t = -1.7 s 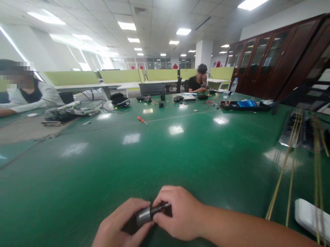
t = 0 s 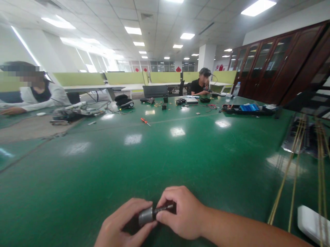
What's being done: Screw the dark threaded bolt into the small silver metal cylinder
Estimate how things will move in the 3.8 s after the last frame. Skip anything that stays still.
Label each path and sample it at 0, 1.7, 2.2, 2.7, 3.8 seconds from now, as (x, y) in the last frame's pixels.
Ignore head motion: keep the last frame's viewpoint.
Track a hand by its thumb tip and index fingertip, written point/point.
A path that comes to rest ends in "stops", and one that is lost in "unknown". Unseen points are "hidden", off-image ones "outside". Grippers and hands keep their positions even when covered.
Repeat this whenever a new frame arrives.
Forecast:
silver metal cylinder with dark threaded bolt: (151, 215) (148, 211) (145, 210) (144, 208) hidden
right hand: (158, 218)/(158, 214) (157, 215)/(159, 210) (157, 211)/(160, 210) (159, 206)/(162, 206) (159, 202)/(161, 202)

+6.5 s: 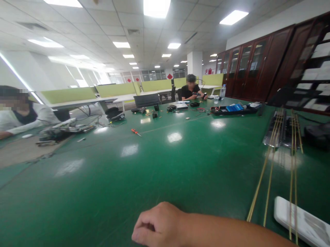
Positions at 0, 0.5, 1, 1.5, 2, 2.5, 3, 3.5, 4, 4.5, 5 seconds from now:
silver metal cylinder with dark threaded bolt: hidden hidden (125, 203) (142, 217) (138, 214) stops
right hand: (131, 241)/(134, 239) (132, 243)/(134, 239) (149, 219)/(144, 193) (153, 220)/(145, 203) (149, 221)/(144, 212) (146, 216)/(144, 215) (147, 216)/(146, 215) (148, 214)/(147, 215) stops

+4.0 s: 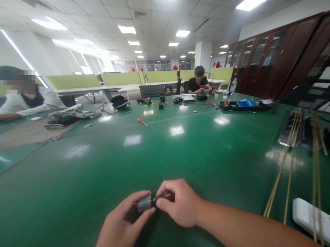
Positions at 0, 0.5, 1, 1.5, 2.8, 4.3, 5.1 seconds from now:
right hand: (159, 203)/(157, 202) (159, 204)/(158, 203) (158, 204)/(159, 203) (158, 203)/(159, 202) (160, 202)/(161, 201) (160, 201)/(162, 200) (162, 196)/(164, 195)

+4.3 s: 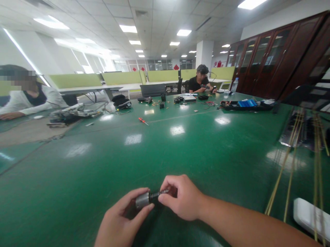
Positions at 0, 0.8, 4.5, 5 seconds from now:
right hand: (161, 199)/(163, 198) (163, 193)/(165, 193) (155, 212)/(151, 211) (154, 215)/(151, 212)

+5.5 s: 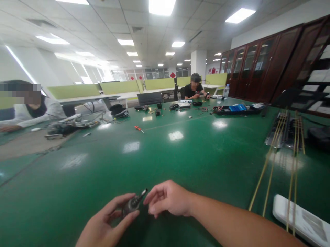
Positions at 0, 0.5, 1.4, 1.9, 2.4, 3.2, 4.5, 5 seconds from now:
silver metal cylinder with dark threaded bolt: (134, 203) (143, 205) (146, 209) stops
left hand: (136, 213)/(133, 199) (143, 212)/(142, 198) (147, 214)/(145, 206) (147, 214)/(146, 206) (148, 214)/(146, 205) (147, 214)/(146, 204) (146, 213)/(143, 203) (146, 214)/(143, 203)
right hand: (147, 218)/(145, 206) (151, 216)/(148, 201) (149, 213)/(148, 210) (150, 212)/(149, 210) (151, 213)/(150, 209) (150, 212)/(150, 208) stops

